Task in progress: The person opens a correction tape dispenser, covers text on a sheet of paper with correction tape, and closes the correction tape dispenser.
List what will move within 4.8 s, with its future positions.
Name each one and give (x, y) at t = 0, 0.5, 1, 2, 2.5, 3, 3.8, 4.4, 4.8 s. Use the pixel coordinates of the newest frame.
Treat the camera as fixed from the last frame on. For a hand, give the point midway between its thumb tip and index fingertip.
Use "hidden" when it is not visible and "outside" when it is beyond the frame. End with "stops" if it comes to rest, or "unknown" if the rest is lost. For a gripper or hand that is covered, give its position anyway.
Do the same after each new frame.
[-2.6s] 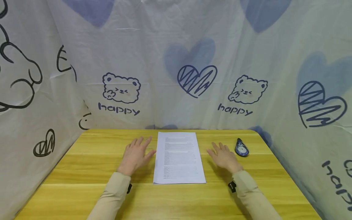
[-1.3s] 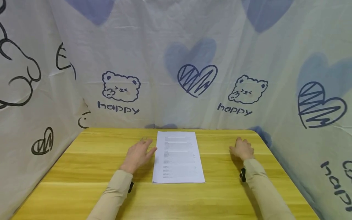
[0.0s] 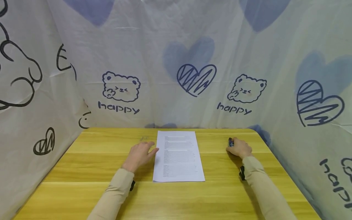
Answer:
blue correction tape dispenser: (232, 143) (221, 142) (213, 143) (196, 144) (188, 145) (184, 147) (182, 149) (183, 148) (183, 152)
small dark correction tape cap: (230, 139) (219, 138) (209, 137) (189, 139) (180, 141) (174, 144) (171, 147) (173, 148) (172, 152)
left hand: (157, 146) (160, 145) (160, 146) (162, 147) (165, 147) (168, 145) (175, 146) (176, 148) (175, 151)
right hand: (226, 142) (216, 140) (209, 142) (192, 144) (184, 145) (179, 145) (178, 149) (177, 149) (176, 151)

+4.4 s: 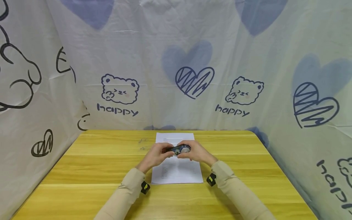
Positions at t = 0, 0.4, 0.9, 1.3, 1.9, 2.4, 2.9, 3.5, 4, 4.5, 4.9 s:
blue correction tape dispenser: (181, 150) (181, 153) (181, 155) (181, 154) (184, 150) (185, 147) (181, 150) (179, 155) stops
small dark correction tape cap: (171, 150) (170, 154) (168, 156) (165, 156) (159, 153) (157, 154) hidden hidden hidden hidden hidden
left hand: (175, 149) (174, 153) (172, 156) (171, 155) (165, 154) (160, 154) (159, 156) (165, 163) stops
right hand: (175, 150) (175, 153) (176, 155) (177, 154) (181, 150) (182, 146) (179, 152) (177, 156) (176, 158) stops

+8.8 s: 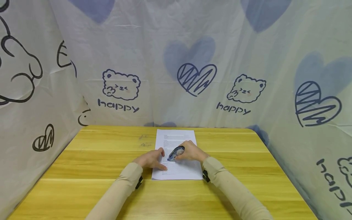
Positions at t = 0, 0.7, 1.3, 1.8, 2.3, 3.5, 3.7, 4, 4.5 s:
blue correction tape dispenser: (177, 153) (178, 153) (179, 153) (180, 153) (181, 153) (184, 153) stops
right hand: (175, 154) (177, 154) (178, 155) (179, 154) (179, 155) (183, 155) stops

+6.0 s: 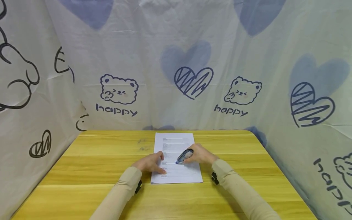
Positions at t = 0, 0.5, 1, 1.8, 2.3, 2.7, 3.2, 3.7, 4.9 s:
blue correction tape dispenser: (185, 156) (186, 156) (187, 156) (188, 155) (190, 155) (190, 156) (191, 155) (192, 156) (195, 155)
right hand: (183, 158) (184, 158) (185, 158) (187, 157) (188, 157) (188, 157) (189, 158) (190, 157) (193, 158)

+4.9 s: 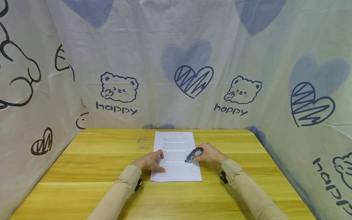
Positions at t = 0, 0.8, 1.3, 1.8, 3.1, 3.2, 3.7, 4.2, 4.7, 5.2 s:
blue correction tape dispenser: (194, 154) (195, 154) (195, 154) (197, 153) (194, 150) (193, 150) (192, 149) (191, 146) stops
small dark correction tape cap: hidden hidden hidden hidden (158, 155) (158, 154) (159, 152) (164, 146) (165, 146) (169, 147)
left hand: (164, 162) (164, 162) (164, 162) (164, 162) (163, 155) (163, 153) (163, 151) (169, 145) (170, 145) (173, 145)
right hand: (193, 156) (193, 156) (194, 156) (194, 155) (190, 151) (189, 151) (188, 151) (186, 147) (186, 145) (184, 144)

